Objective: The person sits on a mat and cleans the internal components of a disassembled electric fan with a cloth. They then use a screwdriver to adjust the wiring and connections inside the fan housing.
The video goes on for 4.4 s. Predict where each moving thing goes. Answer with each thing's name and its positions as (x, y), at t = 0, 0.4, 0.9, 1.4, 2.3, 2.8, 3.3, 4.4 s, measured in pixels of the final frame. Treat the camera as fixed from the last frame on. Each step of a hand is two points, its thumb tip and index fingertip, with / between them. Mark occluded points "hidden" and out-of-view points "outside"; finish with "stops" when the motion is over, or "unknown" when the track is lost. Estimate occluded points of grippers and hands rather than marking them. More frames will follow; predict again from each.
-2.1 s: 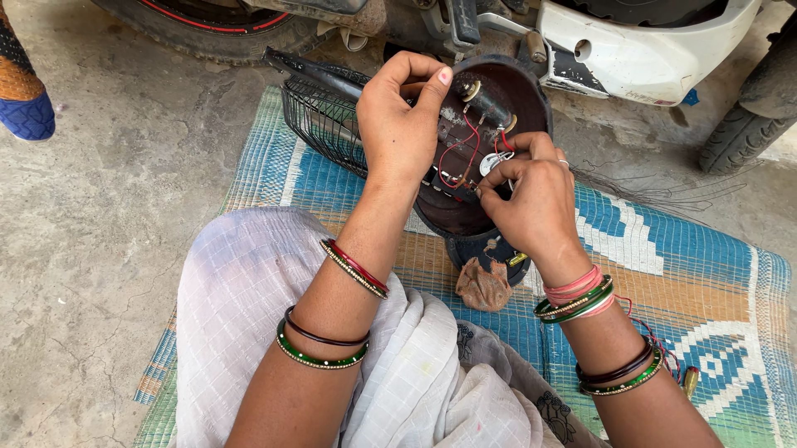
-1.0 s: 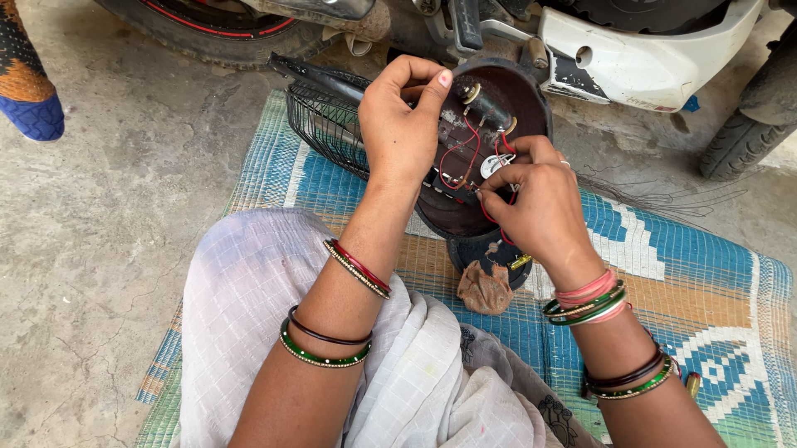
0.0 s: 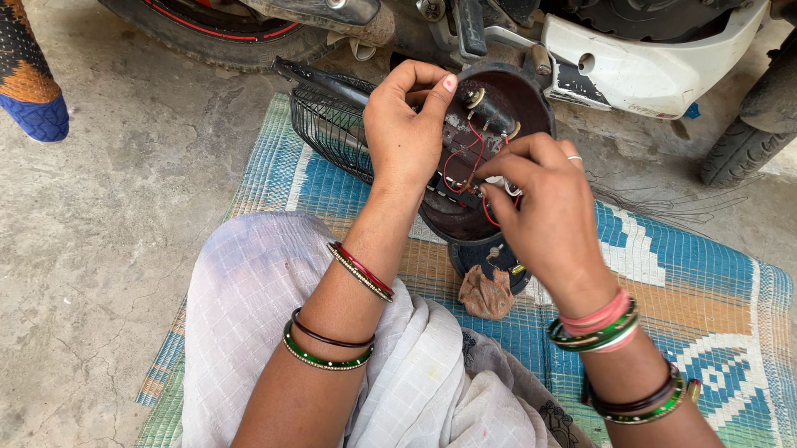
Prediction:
right hand: (488, 194)/(484, 177) (460, 191)/(452, 178) (480, 175)/(486, 170) (472, 272)/(497, 266) (457, 189)/(455, 176) (488, 197)/(488, 203) (457, 189)/(457, 177) (462, 185)/(462, 176)

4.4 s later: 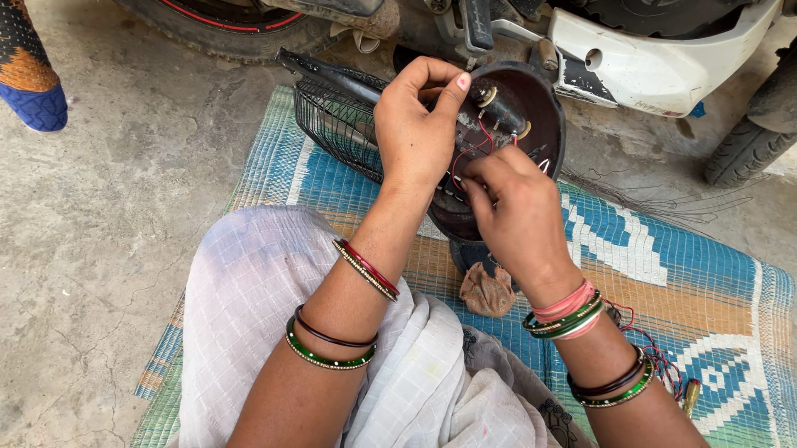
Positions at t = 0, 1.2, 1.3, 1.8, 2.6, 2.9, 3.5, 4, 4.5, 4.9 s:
tan cleaning cloth: (487, 290) (469, 293) (475, 285) (478, 337) (448, 238) (463, 243) (449, 239) (490, 269) (536, 134) (584, 190)
right hand: (468, 183)/(469, 174) (477, 327)/(470, 279) (487, 327)/(482, 276) (471, 309)/(466, 303) (456, 260)/(438, 200) (482, 272)/(453, 209) (465, 255)/(433, 193) (514, 256)/(467, 235) (559, 153)/(535, 116) (606, 145)/(581, 134)

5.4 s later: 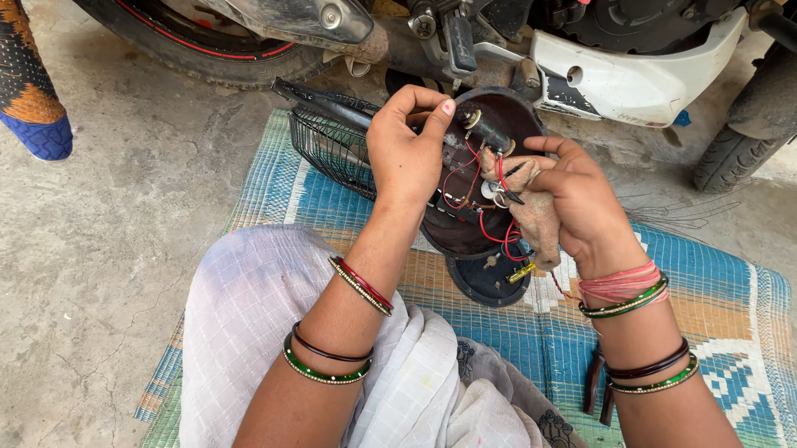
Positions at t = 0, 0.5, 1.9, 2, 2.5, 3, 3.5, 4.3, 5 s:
tan cleaning cloth: (530, 205) (537, 205) (579, 175) (579, 156) (560, 163) (565, 178) (524, 170) (527, 208) (577, 185)
right hand: (530, 180)/(528, 142) (543, 172)/(546, 135) (600, 158)/(596, 131) (592, 154)/(593, 112) (582, 158)/(564, 121) (587, 157)/(563, 141) (536, 191)/(515, 171) (544, 206)/(520, 179) (614, 166)/(588, 162)

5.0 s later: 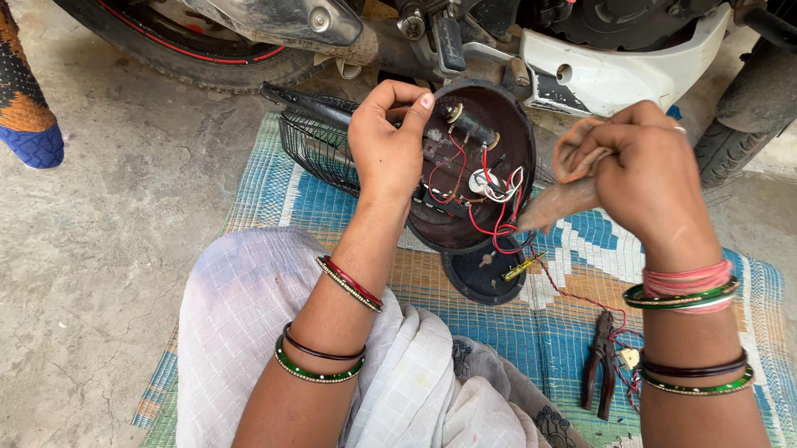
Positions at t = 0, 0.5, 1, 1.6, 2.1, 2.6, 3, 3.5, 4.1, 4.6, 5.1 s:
tan cleaning cloth: (569, 180) (563, 255) (571, 273) (531, 232) (554, 217) (516, 264) (540, 248) (513, 259) (506, 250) (520, 264) (498, 285)
right hand: (605, 161)/(579, 158) (574, 220)/(562, 204) (574, 221)/(551, 205) (555, 216)/(523, 196) (571, 209)/(539, 194) (544, 241)/(501, 217) (569, 218)/(532, 199) (542, 237)/(505, 206) (510, 246)/(495, 229) (541, 240)/(518, 233) (527, 267)/(481, 245)

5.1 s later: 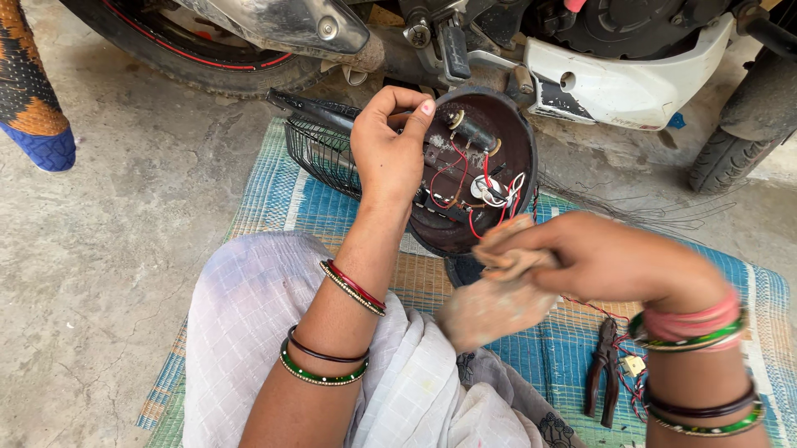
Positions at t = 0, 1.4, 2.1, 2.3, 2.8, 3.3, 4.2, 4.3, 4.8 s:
tan cleaning cloth: (498, 292) (438, 272) (432, 280) (431, 279) (448, 280) (743, 55) (621, 212) (613, 149) (537, 125)
right hand: (527, 274)/(481, 252) (455, 303)/(420, 235) (454, 275)/(459, 247) (461, 261)/(465, 255) (503, 261)/(494, 255) (717, 112)/(722, 77) (638, 161)/(633, 144) (641, 126)/(647, 95) (537, 152)/(548, 135)

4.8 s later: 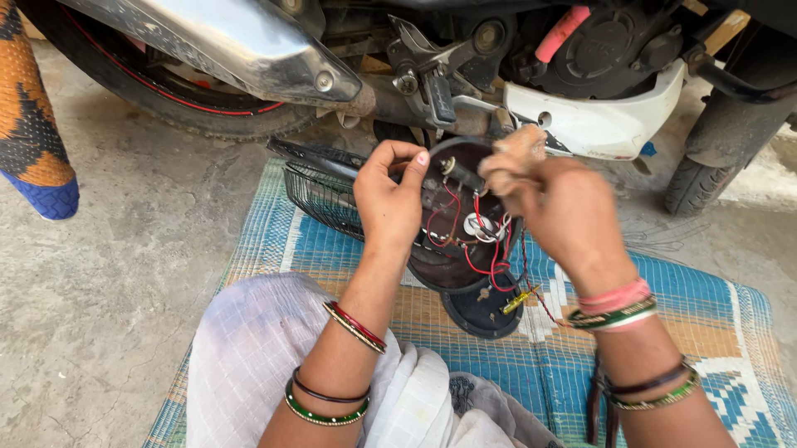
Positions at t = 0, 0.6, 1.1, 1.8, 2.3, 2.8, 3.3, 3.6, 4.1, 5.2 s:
tan cleaning cloth: (516, 159) (512, 152) (536, 178) (554, 210) (541, 182) (517, 196) (455, 230) (438, 249) (446, 271) (473, 141)
black electric fan with open base: (438, 212) (443, 207) (449, 208) (445, 211) (445, 209) (447, 211) (440, 187) (440, 195) (439, 203) (428, 228)
right hand: (517, 184)/(527, 169) (468, 202)/(463, 148) (480, 189)/(468, 152) (571, 185)/(569, 161) (544, 198)/(541, 185) (542, 183)/(541, 164) (494, 186)/(488, 160) (448, 200)/(447, 167) (451, 227)/(453, 201) (459, 220)/(471, 163)

